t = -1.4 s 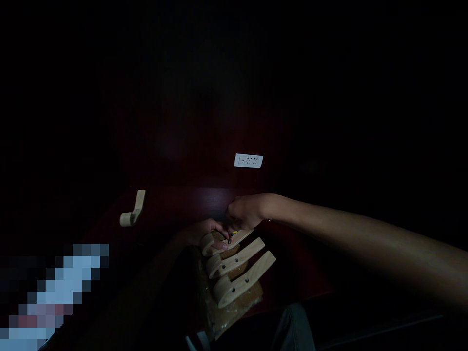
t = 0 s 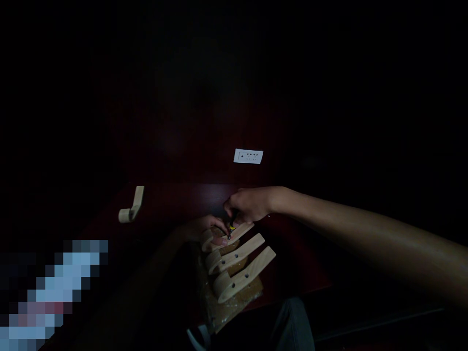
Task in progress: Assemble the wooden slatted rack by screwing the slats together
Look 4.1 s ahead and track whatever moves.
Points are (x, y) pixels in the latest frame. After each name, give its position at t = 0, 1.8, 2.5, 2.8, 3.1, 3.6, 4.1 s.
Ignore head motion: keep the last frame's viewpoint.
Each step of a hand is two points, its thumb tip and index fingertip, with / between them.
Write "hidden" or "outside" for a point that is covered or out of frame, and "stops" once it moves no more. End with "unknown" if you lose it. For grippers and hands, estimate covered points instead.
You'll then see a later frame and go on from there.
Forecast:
right hand: (239, 226)/(232, 221) (229, 222)/(242, 226) (241, 226)/(240, 225) (239, 226)/(240, 223) (236, 227)/(245, 225) (242, 225)/(239, 219) (231, 226)/(243, 223)

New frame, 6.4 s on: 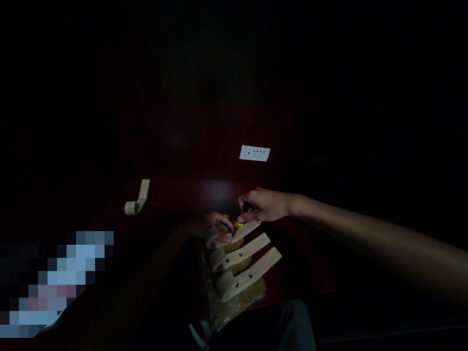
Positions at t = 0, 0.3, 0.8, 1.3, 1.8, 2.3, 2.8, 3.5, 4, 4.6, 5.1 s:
right hand: (241, 222)/(245, 217) (236, 222)/(250, 221) (250, 227)/(247, 222) (246, 224)/(251, 224) (237, 224)/(257, 228) (245, 222)/(244, 217) (240, 223)/(251, 221) (242, 222)/(246, 218) (238, 220)/(251, 222) (247, 222)/(250, 219) (240, 221)/(258, 225)

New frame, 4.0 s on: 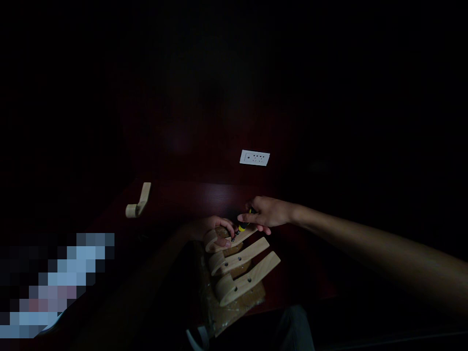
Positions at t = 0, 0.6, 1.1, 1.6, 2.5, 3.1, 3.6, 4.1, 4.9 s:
right hand: (238, 224)/(250, 226) (247, 226)/(249, 223) (240, 225)/(258, 229) (249, 229)/(246, 222) (251, 230)/(244, 220) (240, 225)/(252, 227) (251, 230)/(247, 221) (242, 227)/(254, 226) (244, 226)/(249, 226)

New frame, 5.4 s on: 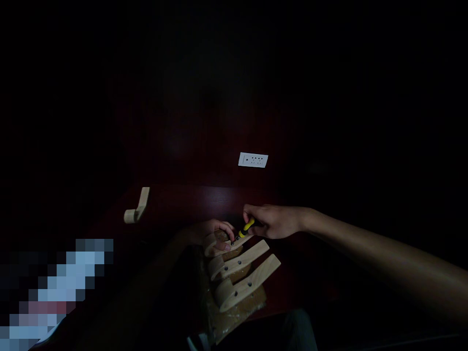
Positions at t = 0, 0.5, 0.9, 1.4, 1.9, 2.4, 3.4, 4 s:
right hand: (254, 233)/(247, 225) (242, 230)/(250, 227) (249, 233)/(242, 222) (244, 229)/(250, 227) (253, 234)/(246, 225) (242, 228)/(253, 231) stops

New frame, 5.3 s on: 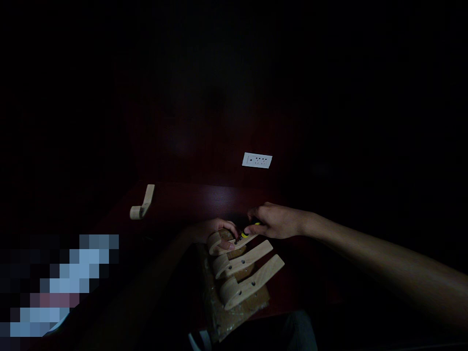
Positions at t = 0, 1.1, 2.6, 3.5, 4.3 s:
right hand: (248, 232)/(253, 228) (255, 232)/(248, 227) (246, 231)/(255, 230) (239, 229)/(247, 226) (246, 232)/(248, 227)

